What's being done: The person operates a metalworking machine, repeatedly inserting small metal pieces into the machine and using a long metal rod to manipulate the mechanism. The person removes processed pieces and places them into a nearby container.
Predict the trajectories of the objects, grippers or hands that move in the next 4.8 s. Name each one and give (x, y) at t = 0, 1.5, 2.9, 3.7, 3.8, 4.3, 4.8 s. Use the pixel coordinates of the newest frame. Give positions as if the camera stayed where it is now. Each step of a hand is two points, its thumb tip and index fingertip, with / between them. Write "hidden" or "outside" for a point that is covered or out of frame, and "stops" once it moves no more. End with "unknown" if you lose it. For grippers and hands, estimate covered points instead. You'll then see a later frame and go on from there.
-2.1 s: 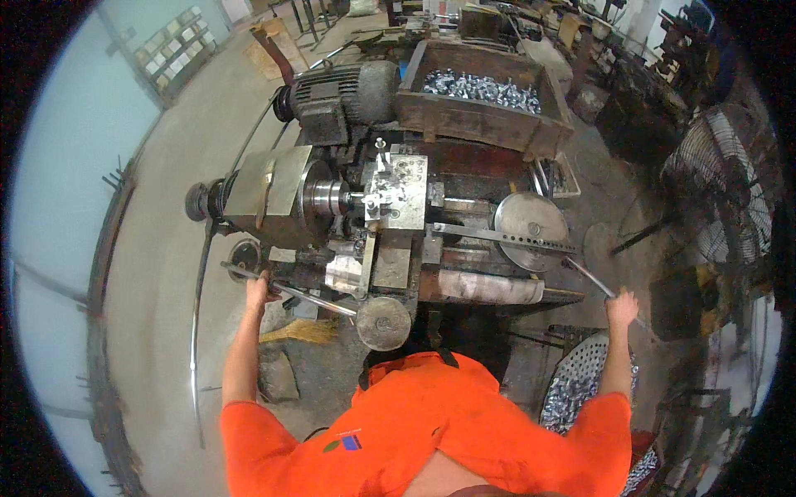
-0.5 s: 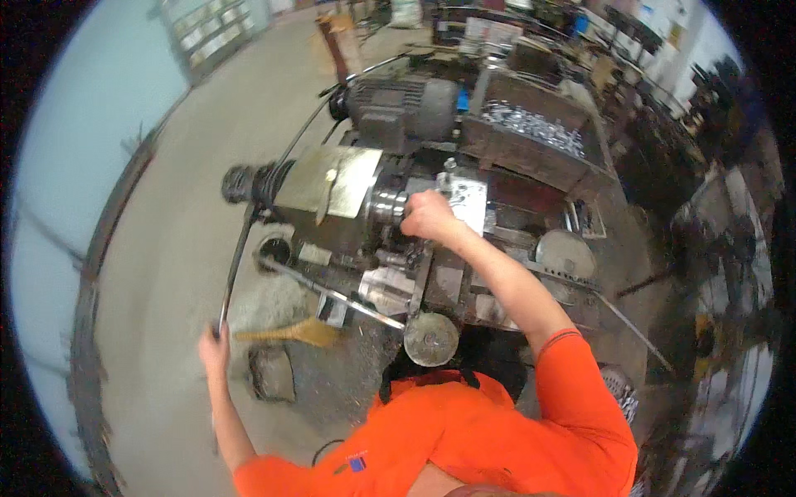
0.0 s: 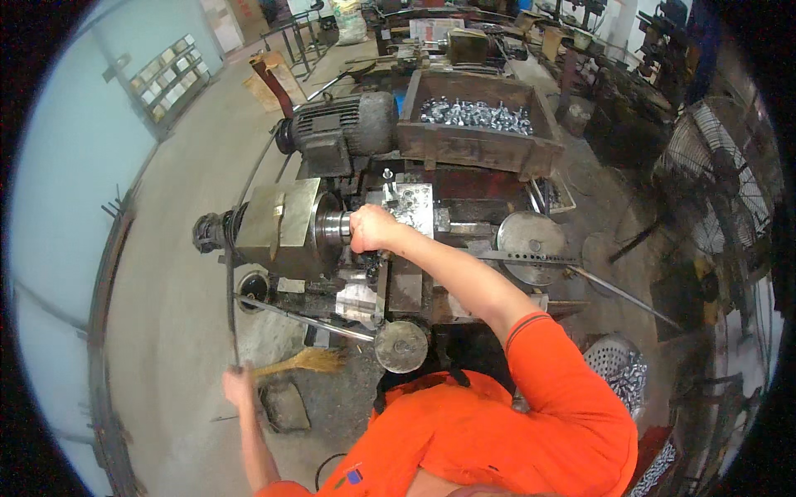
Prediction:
long steel clamping lever: (231, 326) (227, 296) (240, 339) (204, 332) (199, 334) (211, 349) (211, 349)
small shiny metal fitting: hidden (634, 354) (368, 222) (368, 221) (367, 222) stops
left hand: (243, 362)/(234, 371) (241, 339)/(243, 346) (264, 395)/(248, 390) (196, 373)/(192, 371) (197, 363)/(193, 362) (312, 344)/(303, 334) (268, 312)/(268, 316)
right hand: (363, 242)/(363, 236) (617, 360)/(623, 357) (377, 236)/(377, 230) (369, 227)/(377, 225) (373, 228)/(376, 224) (549, 269)/(548, 261) (626, 310)/(635, 297)

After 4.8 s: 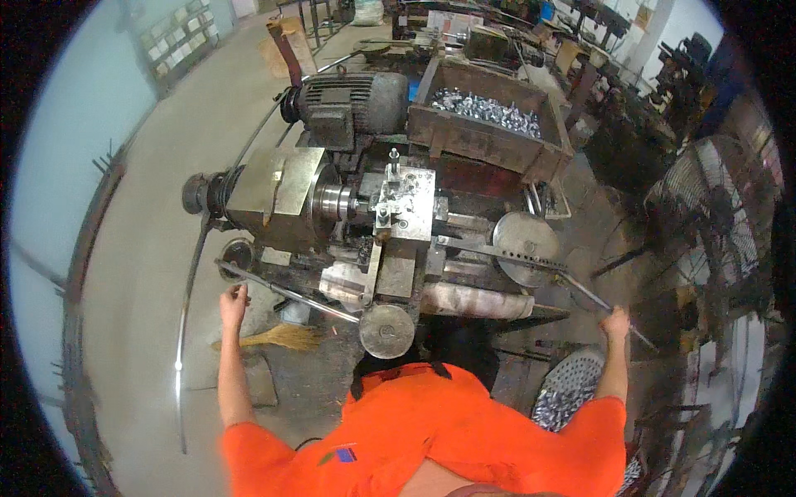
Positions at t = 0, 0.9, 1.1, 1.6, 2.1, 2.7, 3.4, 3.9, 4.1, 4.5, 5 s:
long steel clamping lever: (183, 317) (183, 317) (183, 317) (183, 317) (183, 317) (183, 317) (176, 295) (210, 291) (213, 291) (215, 302) (215, 302)
chrome feed lever with large disc: (607, 308) (543, 342) (557, 333) (611, 305) stops
small shiny metal fitting: (361, 206) (361, 206) (361, 206) (361, 206) (361, 206) (361, 206) (349, 204) (346, 205) (381, 186) hidden hidden
left hand: (247, 284)/(246, 288) (251, 269)/(255, 282) (249, 272)/(254, 288) (245, 283)/(254, 291) (304, 311)/(295, 314) (245, 302)/(238, 294) (174, 319)/(168, 323) (224, 343)/(213, 345) (227, 343)/(215, 345) (245, 302)/(234, 286) (315, 275)/(310, 278)
right hand: (606, 322)/(616, 310) (536, 377)/(545, 372) (556, 365)/(572, 346) (569, 310)/(589, 286) (538, 328)/(540, 316) (393, 213)/(388, 196) (353, 216)/(360, 208) (353, 223)/(355, 214) (385, 201)/(388, 194) (453, 208)/(451, 175) (581, 362)/(588, 364)

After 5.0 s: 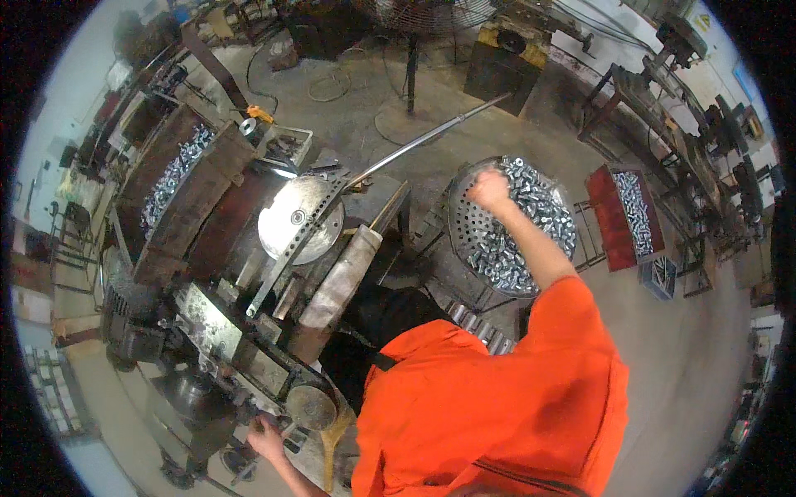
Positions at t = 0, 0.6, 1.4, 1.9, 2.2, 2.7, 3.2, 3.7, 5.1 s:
small shiny metal fitting: hidden (482, 163) (397, 215) (290, 365) (293, 372) (204, 351) (203, 344) (198, 351) (208, 359)
left hand: (261, 417)/(263, 420) (264, 424)/(262, 427) (261, 401)/(264, 397) (281, 388)/(291, 378) (280, 431)/(275, 424) outside outside outside (298, 451)/(295, 456)
right hand: (470, 195)/(478, 186) (482, 181)/(485, 173) (404, 233)/(393, 230) (306, 388)/(289, 395) (299, 387)/(294, 387) (210, 365)/(208, 358) (200, 362)/(202, 352) (191, 368)/(193, 359) (295, 246)/(289, 244)

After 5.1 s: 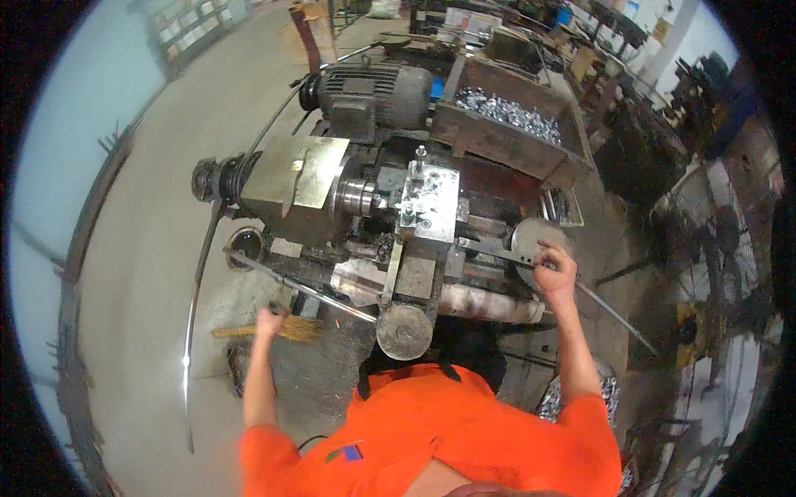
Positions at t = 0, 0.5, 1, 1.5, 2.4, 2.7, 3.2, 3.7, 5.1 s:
long steel clamping lever: (193, 308) (193, 308) (193, 308) (193, 308) (193, 308) (193, 308) (193, 308) (197, 295) (229, 264)
chrome feed lever with large disc: (616, 317) (615, 321) (582, 342) (554, 348) (617, 336) stops
left hand: (288, 305)/(278, 301) (286, 298)/(281, 292) (273, 255)/(274, 262) (270, 255)/(270, 264) (285, 293)/(275, 293) (312, 297)/(301, 303) (308, 310)/(298, 305) (188, 315)/(186, 322) (260, 294)/(252, 287)
right hand: (543, 268)/(543, 263) (601, 316)/(609, 302) (583, 358)/(588, 359) (545, 379)/(549, 379) (567, 337)/(588, 320) (534, 353)/(539, 342) (541, 280)/(541, 263) (388, 216)/(388, 209) (498, 150)/(499, 129)

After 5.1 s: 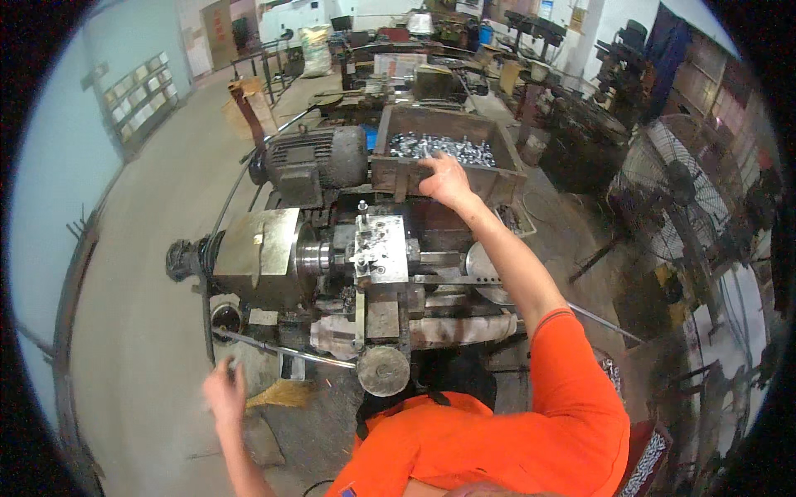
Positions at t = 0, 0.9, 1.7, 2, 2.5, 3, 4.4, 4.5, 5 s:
long steel clamping lever: (208, 342) (208, 342) (208, 342) (208, 342) (217, 392) (210, 379) (190, 382) stops
chrome feed lever with large disc: (603, 322) (603, 322) (603, 322) (603, 322) (603, 322) hidden (577, 316) (569, 326) (536, 353)
small shiny metal fitting: hidden hidden (578, 348) (468, 274) (339, 255) (339, 251) (339, 259) stops
left hand: (243, 368)/(234, 363) (293, 328)/(294, 320) (317, 332)/(314, 325) (298, 332)/(297, 325) (231, 435)/(220, 433) (218, 425)/(213, 429) (235, 347)/(238, 353) (230, 340)/(235, 347) (248, 334)/(245, 338)
right hand: (424, 187)/(421, 168) (571, 384)/(573, 384) (579, 342)/(574, 342) (481, 287)/(468, 281) (348, 271)/(342, 267) (335, 258)/(343, 255) (583, 331)/(589, 326) (576, 342)/(583, 339) (538, 382)/(539, 382)

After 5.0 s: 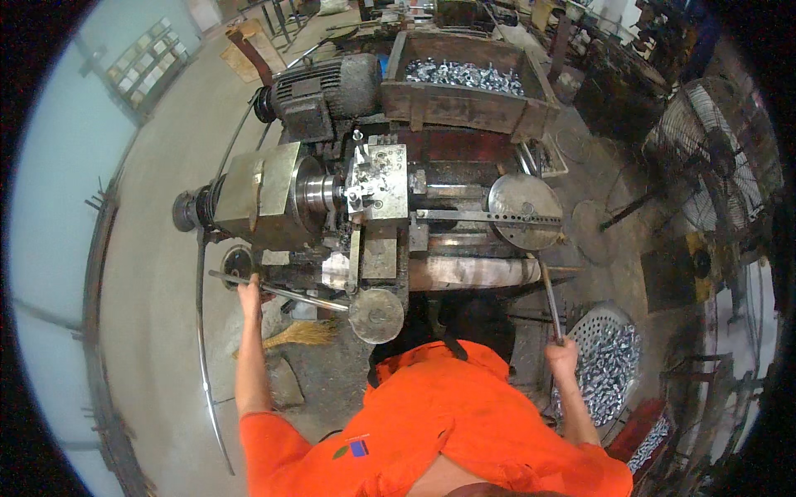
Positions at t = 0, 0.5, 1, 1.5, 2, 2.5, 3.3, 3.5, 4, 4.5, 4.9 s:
long steel clamping lever: (201, 333) (201, 333) (201, 333) (201, 333) (201, 333) (186, 328) (212, 286) (217, 276) stops
chrome feed lever with large disc: (553, 313) (588, 288) (619, 273) stops
small shiny metal fitting: hidden hidden hidden hidden hidden hidden hidden hidden hidden (604, 322) (410, 271)
left hand: (256, 272)/(254, 277) (258, 274)/(261, 286) (286, 303)/(276, 302) (304, 314)/(293, 309) (217, 314)/(209, 306) (192, 342)/(185, 349) (233, 327)/(220, 328) (269, 288)/(259, 276) (305, 264)/(299, 261) (316, 273)/(314, 271) (383, 259)/(402, 274)
right hand: (553, 345)/(554, 345) (595, 308)/(605, 300) (550, 303)/(563, 278) (539, 282)/(539, 267) (353, 200)/(349, 188) (338, 206)/(342, 198) (448, 119)/(447, 96) (447, 197)/(443, 171) (585, 344)/(594, 341) (594, 334)/(601, 330) (432, 298)/(413, 284)

